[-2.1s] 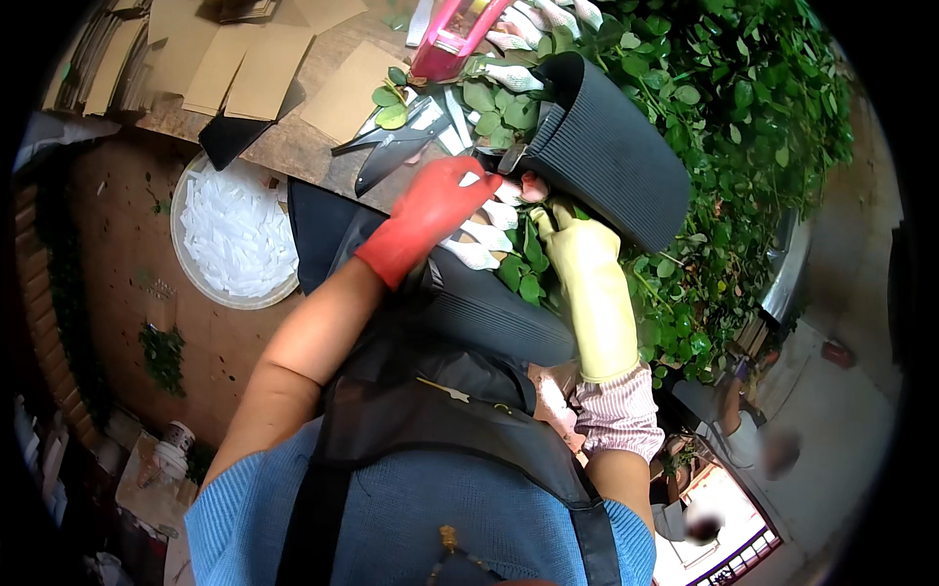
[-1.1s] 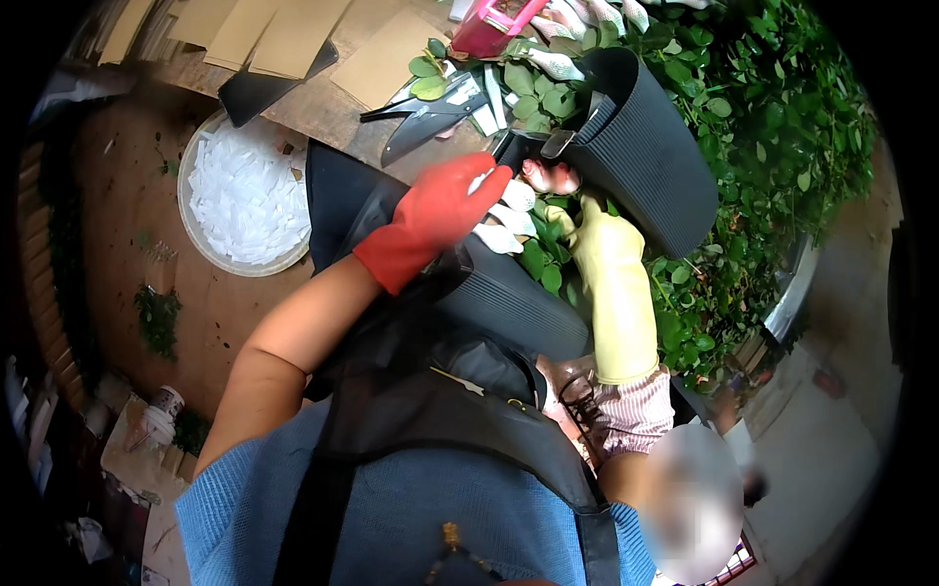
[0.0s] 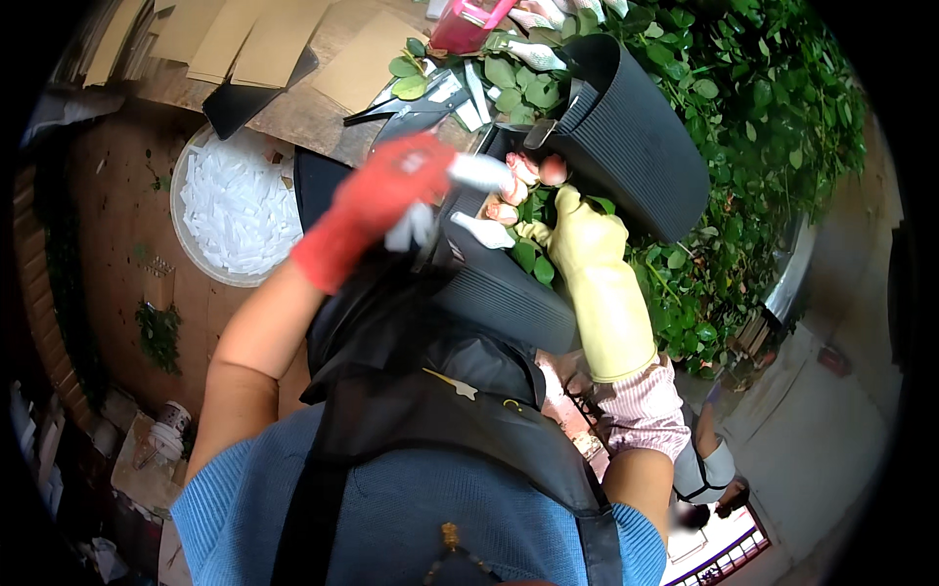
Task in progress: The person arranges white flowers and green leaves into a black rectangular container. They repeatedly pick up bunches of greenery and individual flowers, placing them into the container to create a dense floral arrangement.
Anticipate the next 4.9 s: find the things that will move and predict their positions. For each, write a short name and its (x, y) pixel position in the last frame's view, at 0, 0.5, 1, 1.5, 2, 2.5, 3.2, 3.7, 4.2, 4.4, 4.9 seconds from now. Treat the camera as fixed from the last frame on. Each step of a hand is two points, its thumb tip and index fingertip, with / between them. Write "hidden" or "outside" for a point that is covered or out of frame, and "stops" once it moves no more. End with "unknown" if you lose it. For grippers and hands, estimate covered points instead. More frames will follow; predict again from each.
pink rose: (553, 171) (553, 177) (550, 174) (567, 192) (621, 275) (620, 304) (665, 297) (648, 290) (657, 299) (651, 303) (644, 292)
white mesh bud sleeve: (415, 224) (352, 244) (288, 267) hidden hidden hidden hidden hidden hidden hidden hidden
white mesh bud sleeve: (480, 171) (387, 207) (295, 253) hidden hidden hidden hidden hidden hidden hidden hidden
white mesh bud sleeve: (484, 230) (485, 231) (331, 188) hidden hidden hidden hidden hidden hidden hidden hidden
left hand: (444, 167)/(437, 169) (479, 233)/(464, 220) (300, 192)/(303, 202) (330, 206)/(315, 172) (477, 232)/(511, 201) (552, 249)/(602, 209) (676, 354)/(726, 326) (667, 319)/(679, 308) (661, 304)/(690, 303) (659, 320)/(701, 319) (647, 315)/(666, 313)
right hand: (529, 230)/(572, 200) (544, 231)/(565, 197) (538, 235)/(565, 194) (569, 205)/(576, 181) (607, 287)/(609, 238) (614, 299)/(628, 265) (648, 307)/(657, 282) (632, 300)/(637, 266) (638, 304)/(664, 275) (644, 304)/(664, 276) (648, 307)/(666, 274)

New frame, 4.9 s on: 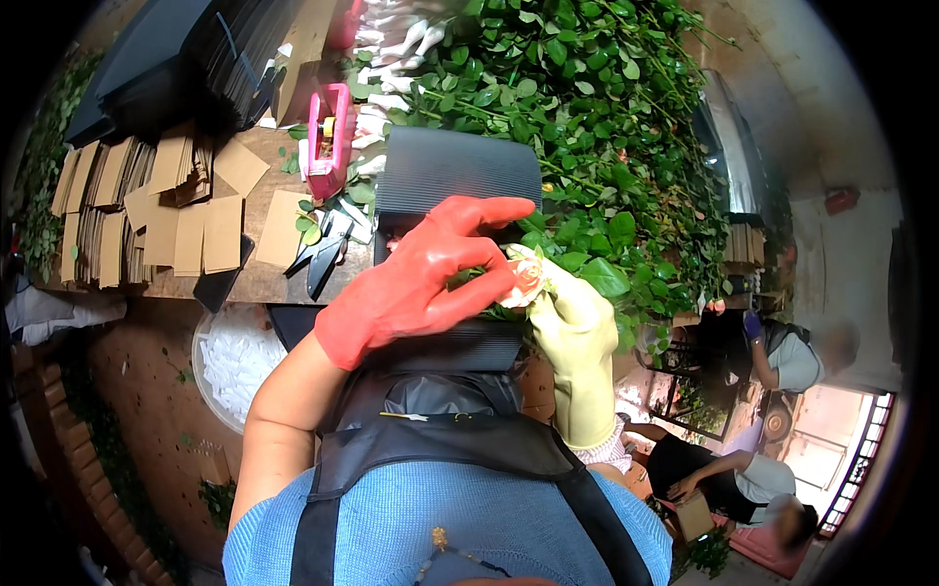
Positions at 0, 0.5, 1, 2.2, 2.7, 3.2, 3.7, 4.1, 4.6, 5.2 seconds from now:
pink rose: (524, 277) (523, 271) (519, 270) (549, 283) (518, 276) (507, 283) (514, 288) (517, 279) (419, 251) (399, 247)
left hand: (500, 288)/(507, 276) (499, 280)/(509, 258) (503, 285)/(504, 269) (272, 286)/(269, 289) (340, 295)/(330, 276) (486, 299)/(484, 281) (488, 303)/(491, 291) (495, 317)/(496, 307) (305, 289)/(287, 263) (375, 277)/(384, 264)
right hand: (536, 285)/(532, 252) (525, 284)/(528, 247) (528, 280)/(524, 246) (542, 285)/(545, 252) (531, 287)/(520, 251) (520, 295)/(507, 251) (517, 297)/(508, 255) (520, 292)/(520, 255) (453, 257)/(453, 238) (439, 305)/(448, 303)

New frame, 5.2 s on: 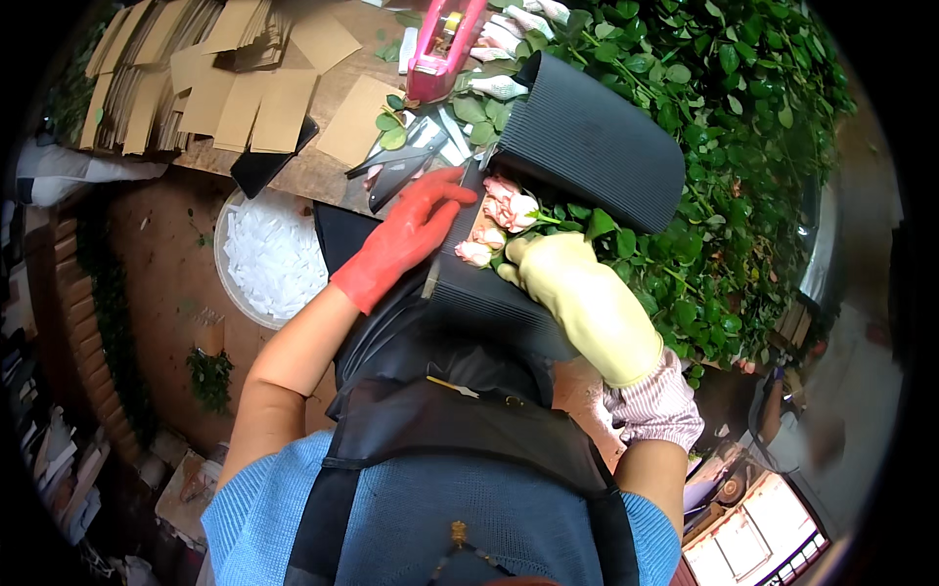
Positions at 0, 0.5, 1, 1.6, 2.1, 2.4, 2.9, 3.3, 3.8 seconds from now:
pink rose: (514, 209) (514, 209) (514, 209) (514, 209) (514, 209) (519, 186) (508, 186) (508, 190) (527, 199)
left hand: (454, 210)/(468, 198) (482, 249)/(479, 193) (482, 268)/(477, 186) (492, 247)/(476, 184) (500, 233)/(483, 205) (500, 231)/(483, 209) (497, 226)/(473, 178) (500, 227)/(485, 174) (512, 210)/(495, 187)
right hand: (514, 265)/(523, 265) (495, 257)/(508, 251) (502, 246)/(521, 250) (520, 235)/(537, 234) (525, 238)/(528, 236) (523, 214)/(537, 201) (539, 217)/(541, 217) (536, 210)/(536, 215) (552, 216)/(541, 195)

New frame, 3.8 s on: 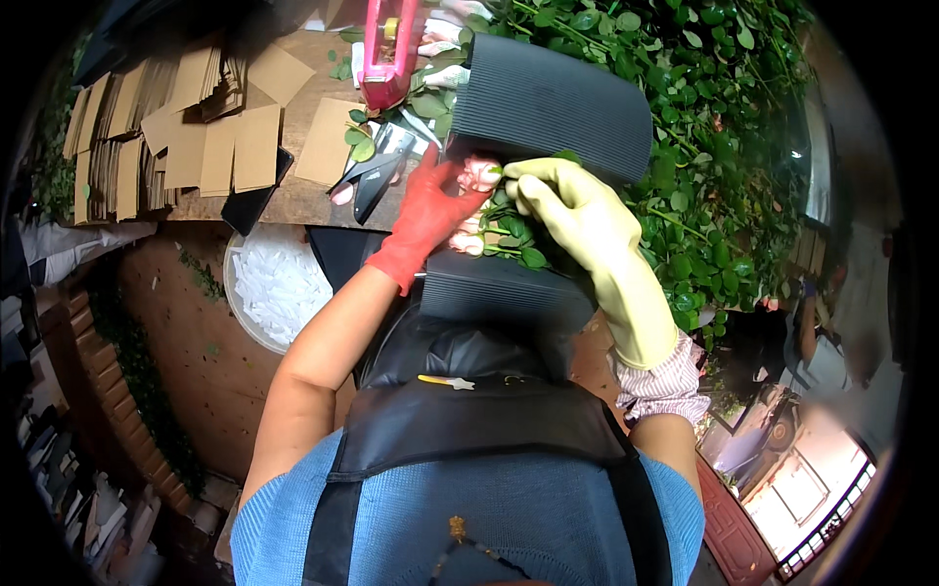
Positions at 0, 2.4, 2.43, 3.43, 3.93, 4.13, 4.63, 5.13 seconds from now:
black corrugated wrapping sheet: (531, 173) (529, 220) (533, 215) (559, 163) (534, 206) (525, 221) (518, 231) (533, 203)
brown cardboard piece: (327, 141) (327, 141) (327, 141) (305, 139) (326, 96) (321, 65) (340, 62) (493, 206)
left hand: (494, 192)/(474, 174) (503, 251)/(535, 181) (504, 251)/(537, 182) (518, 243)/(540, 180) (504, 260)/(533, 199) (507, 251)/(541, 179) (503, 221)/(531, 201) (461, 230)/(490, 191)
right hand: (530, 189)/(516, 171) (519, 302)/(506, 250) (513, 301)/(500, 249) (325, 130)/(333, 111) (320, 74)/(352, 61) (357, 41)/(367, 39) (364, 87)/(373, 60) (507, 203)/(516, 227)

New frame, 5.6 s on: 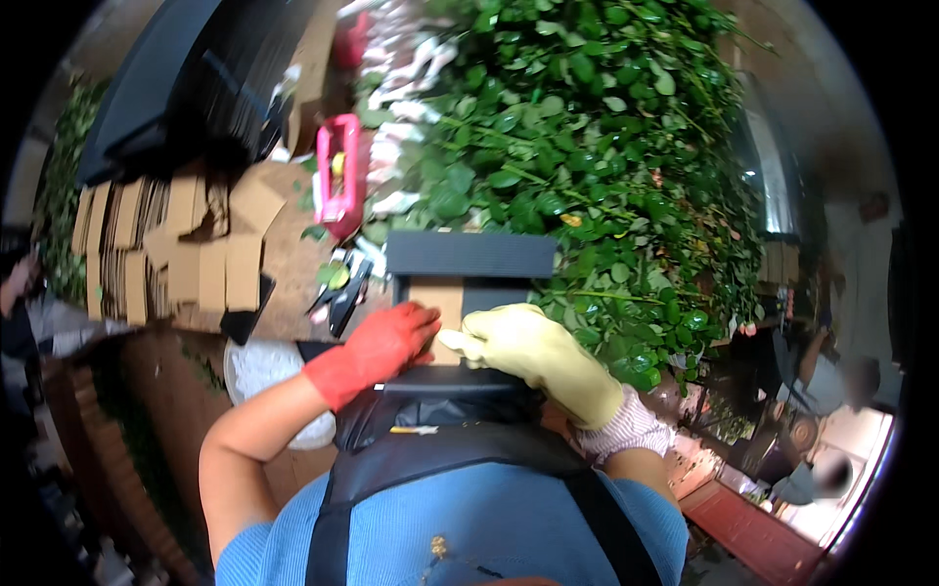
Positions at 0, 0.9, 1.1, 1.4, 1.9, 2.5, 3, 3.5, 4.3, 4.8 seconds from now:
brown cardboard piece: (436, 311) (454, 299) stops
leafy rose stem with white sleeve: hidden (610, 163) (533, 287) (514, 351) (513, 361) stops
leafy rose stem with white sleeve: hidden hidden hidden hidden (501, 143) (522, 81) hidden hidden hidden hidden
leafy rose stem with white sleeve: hidden hidden hidden hidden hidden hidden (508, 44) (478, 21) hidden hidden
leafy rose stem with white sleeve: hidden hidden hidden hidden hidden hidden hidden hidden (551, 293) (538, 323)
left hand: (425, 355)/(437, 324) (415, 340)/(427, 318) (421, 361)/(428, 303) (421, 363)/(436, 325) (424, 369)/(437, 347) (419, 366)/(432, 345) (420, 365)/(434, 345) (417, 372)/(430, 351) (430, 358)/(438, 310) (425, 359)/(437, 318)
right hand: (451, 330)/(466, 337) (684, 220)/(680, 191) (660, 298)/(639, 273) (602, 353)/(602, 349) (564, 165)/(559, 156) (598, 112)/(595, 106) (621, 72)/(607, 65) (571, 169)/(570, 162) (660, 278)/(650, 252) (625, 339)/(606, 318)

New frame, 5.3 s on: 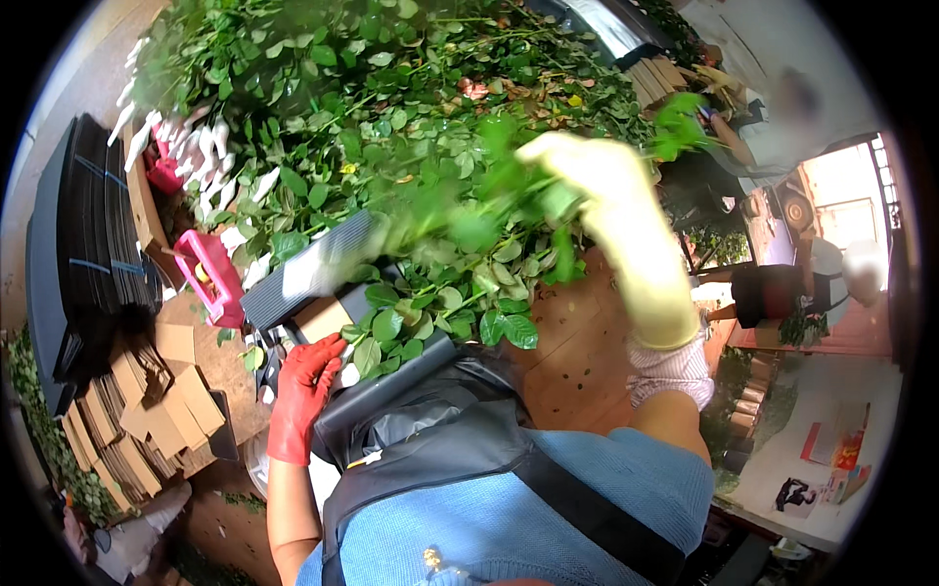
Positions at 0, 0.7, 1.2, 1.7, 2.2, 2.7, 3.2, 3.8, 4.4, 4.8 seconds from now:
leafy rose stem with white sleeve: (455, 212) (408, 291) (408, 291) (408, 291) (408, 291) hidden hidden hidden hidden hidden
leafy rose stem with white sleeve: hidden hidden hidden (333, 169) (330, 200) hidden hidden hidden hidden hidden
leafy rose stem with white sleeve: hidden hidden hidden hidden hidden (349, 199) (397, 277) (397, 277) (397, 277) hidden
leafy rose stem with white sleeve: hidden hidden hidden hidden hidden hidden hidden outside (439, 179) (433, 192)
left hand: (339, 366)/(339, 340) (343, 364)/(333, 328) (337, 343)/(334, 329) (337, 347)/(330, 335) (339, 350)/(331, 337) (340, 338)/(324, 314) (343, 345)/(327, 312) (349, 344)/(332, 318) (346, 328)/(326, 299) (346, 324)/(326, 308)
right hand: (558, 161)/(535, 164) (488, 269)/(462, 235) (403, 170)/(388, 158) (450, 131)/(411, 117) (400, 153)/(388, 147) (498, 129)/(467, 116) (525, 206)/(503, 205) (467, 6)/outside (613, 169)/(606, 160) (640, 157)/(629, 149)

